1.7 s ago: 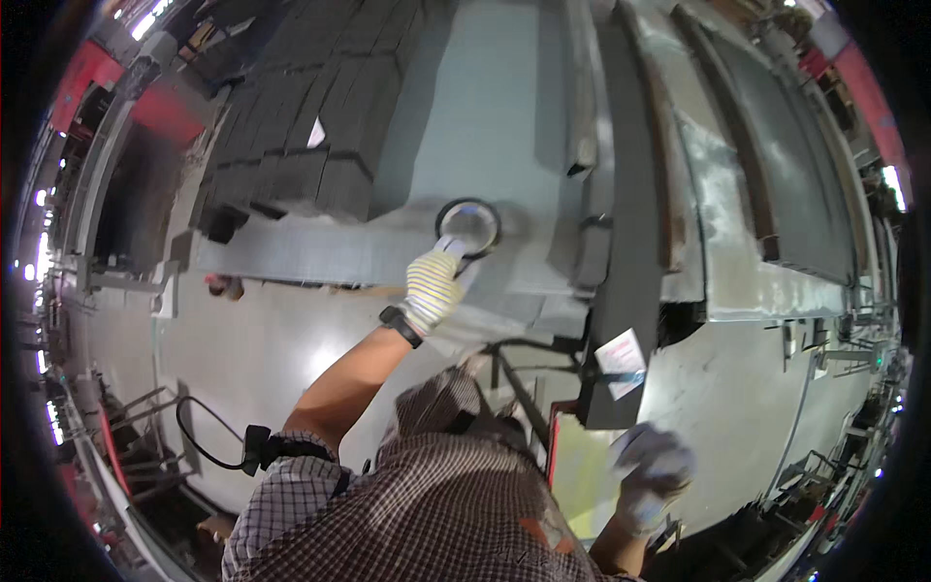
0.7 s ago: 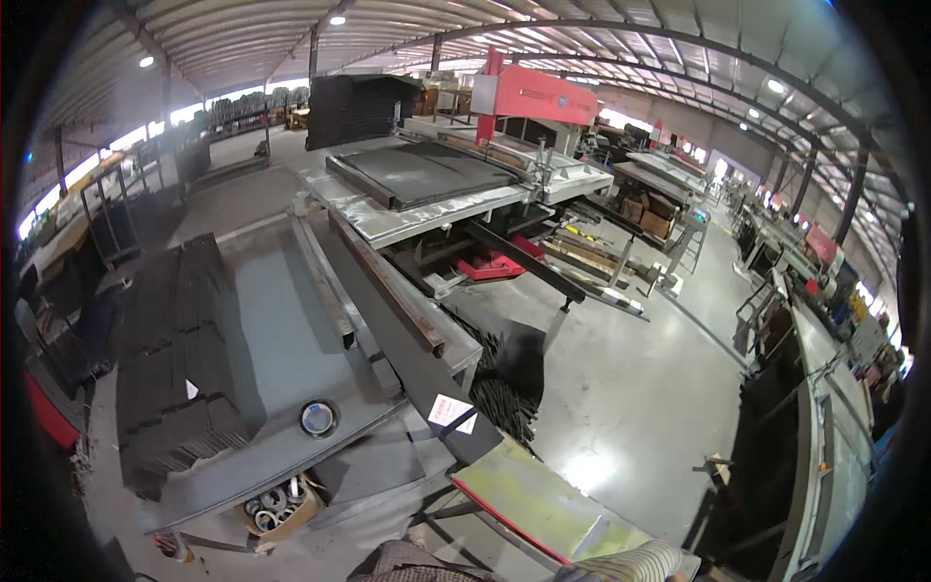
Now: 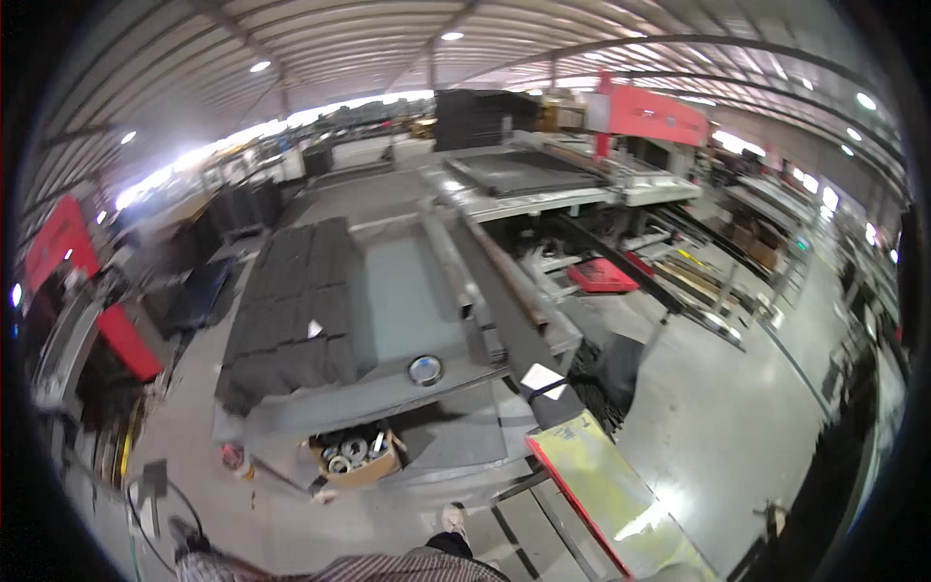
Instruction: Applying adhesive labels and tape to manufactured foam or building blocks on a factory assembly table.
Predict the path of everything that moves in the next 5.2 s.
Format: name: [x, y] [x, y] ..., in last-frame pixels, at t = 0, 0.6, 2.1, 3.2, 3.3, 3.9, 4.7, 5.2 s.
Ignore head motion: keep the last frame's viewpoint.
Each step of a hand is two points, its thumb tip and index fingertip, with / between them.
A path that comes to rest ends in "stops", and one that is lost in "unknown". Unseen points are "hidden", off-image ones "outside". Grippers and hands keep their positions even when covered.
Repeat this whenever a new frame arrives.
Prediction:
black tape roll: [425, 370] [425, 370] [368, 412] [360, 417] [360, 419] [349, 416] [355, 416] [357, 410]
left hand: [346, 523]/[344, 519] outside [332, 395]/[342, 396] [303, 394]/[306, 390] [303, 393]/[305, 389] [283, 397]/[287, 393] stops
right hand: [568, 568]/[557, 551] [424, 521]/[418, 515] [335, 388]/[343, 381] [327, 391]/[319, 375] [330, 396]/[317, 380] [310, 392]/[307, 379] [315, 390]/[314, 380] [305, 380]/[310, 372]

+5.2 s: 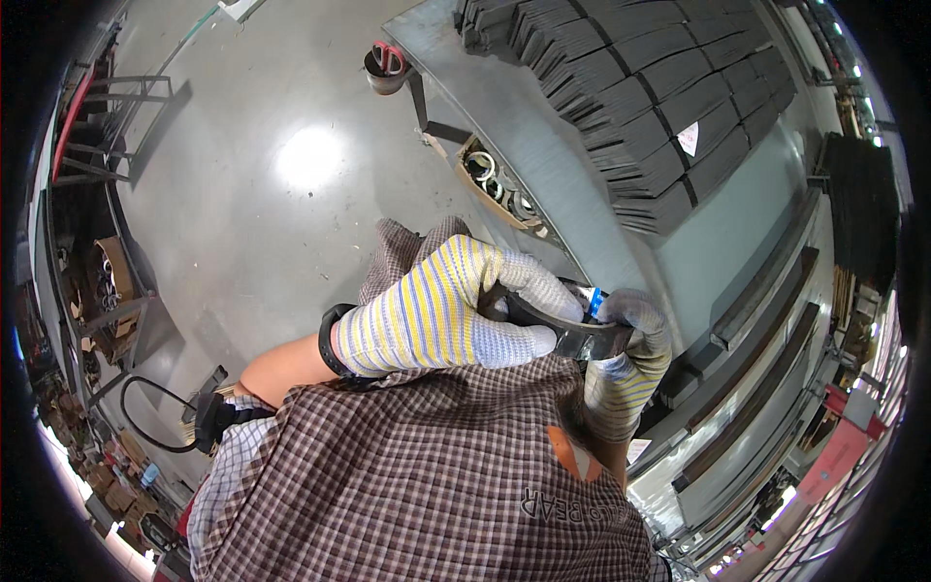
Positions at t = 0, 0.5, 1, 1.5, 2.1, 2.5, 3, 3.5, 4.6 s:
black tape roll: [567, 320] [564, 313] [569, 318] [578, 331] [580, 333] [582, 332] [582, 322] [623, 313] [613, 493]
left hand: [550, 350]/[566, 317] [535, 332]/[551, 314] [558, 347]/[560, 320] [554, 355]/[580, 324] [558, 367]/[575, 330] [563, 364]/[577, 324] [557, 342]/[576, 297] [579, 323]/[586, 296] [606, 491]/[610, 480]
right hand: [594, 348]/[615, 312] [586, 350]/[606, 314] [584, 352]/[608, 319] [596, 350]/[619, 316] [596, 352]/[624, 323] [598, 348]/[621, 324] [603, 365]/[602, 333] [561, 355]/[606, 342] [587, 499]/[606, 500]

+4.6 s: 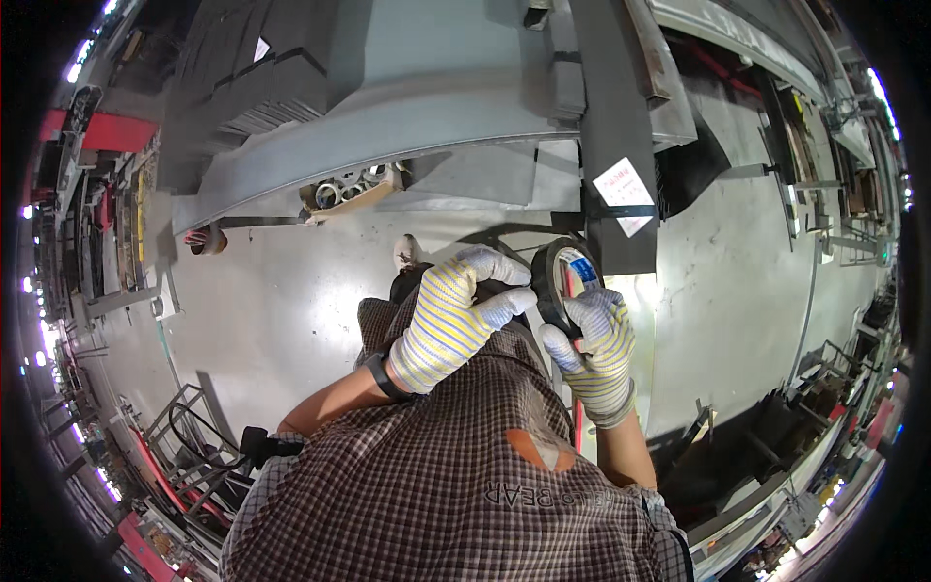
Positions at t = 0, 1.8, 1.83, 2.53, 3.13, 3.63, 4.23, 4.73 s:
black tape roll: [567, 288] [642, 218] [642, 215] [651, 210] [642, 216] [634, 223] [656, 224] [649, 224]
left hand: [526, 299]/[521, 282] [596, 226]/[602, 208] [597, 221]/[603, 203] [620, 206]/[609, 202] [616, 215]/[611, 210] [610, 214]/[599, 206] [614, 208]/[607, 202] [625, 220]/[619, 211]
right hand: [536, 330]/[559, 307] [618, 258]/[635, 230] [620, 255]/[636, 229] [621, 258]/[641, 226] [613, 268]/[635, 238] [612, 260]/[630, 232] [642, 243]/[656, 226] [622, 268]/[638, 237]

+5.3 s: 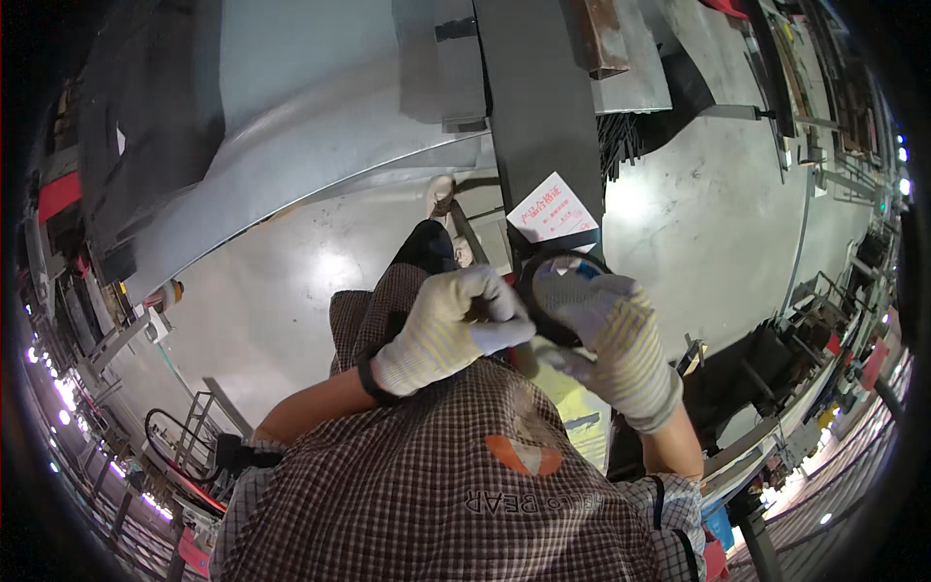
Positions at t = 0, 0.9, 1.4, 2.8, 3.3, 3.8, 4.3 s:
black tape roll: [567, 297] [615, 247] [545, 282] [639, 208] [634, 201] [612, 220] [505, 279]
left hand: [515, 336]/[490, 327] [516, 226]/[510, 218] [509, 298]/[508, 259] [526, 211]/[502, 190] [505, 249]/[492, 248] [514, 228]/[509, 212] [486, 287]/[484, 269]
right hand: [544, 366]/[560, 298] [519, 275]/[596, 223] [529, 273]/[617, 212] [607, 212]/[616, 195] [614, 212]/[622, 205] [520, 257]/[601, 205] [528, 254]/[594, 194]

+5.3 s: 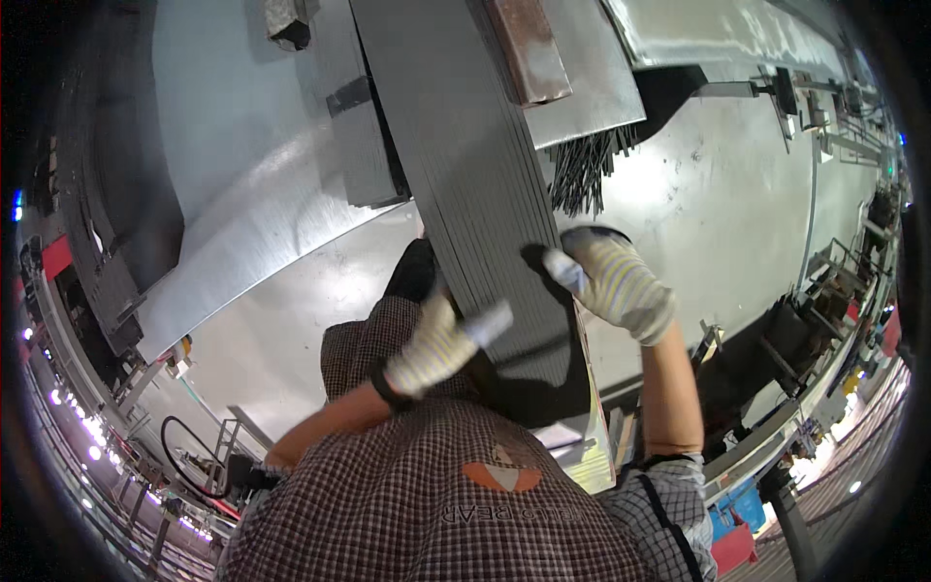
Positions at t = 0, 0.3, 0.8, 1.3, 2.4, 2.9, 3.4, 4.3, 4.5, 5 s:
black tape roll: [599, 240] [595, 250] [588, 386] [613, 261] [576, 252] [562, 307] [535, 390] [576, 278] [564, 292] [512, 352]
long bundle of dark foam strips with label: [474, 204] [488, 223] [501, 253] [501, 253] [491, 235] [530, 353] [528, 333] [526, 328] [525, 331] [548, 453]
left hand: [516, 300]/[487, 250] [519, 291]/[502, 265] [448, 407]/[416, 404] [507, 276]/[505, 264] [523, 336]/[495, 271] [509, 261]/[504, 232] [483, 428]/[465, 419] [523, 286]/[535, 258] [475, 301]/[494, 289] [546, 280]/[558, 247]
right hand: [538, 261]/[564, 255] [529, 276]/[567, 249] [552, 399]/[551, 365] [496, 368]/[580, 288] [552, 248]/[551, 248] [530, 242]/[549, 229] [529, 441]/[513, 407] [487, 356]/[567, 307] [488, 357]/[560, 302] [483, 409]/[496, 380]

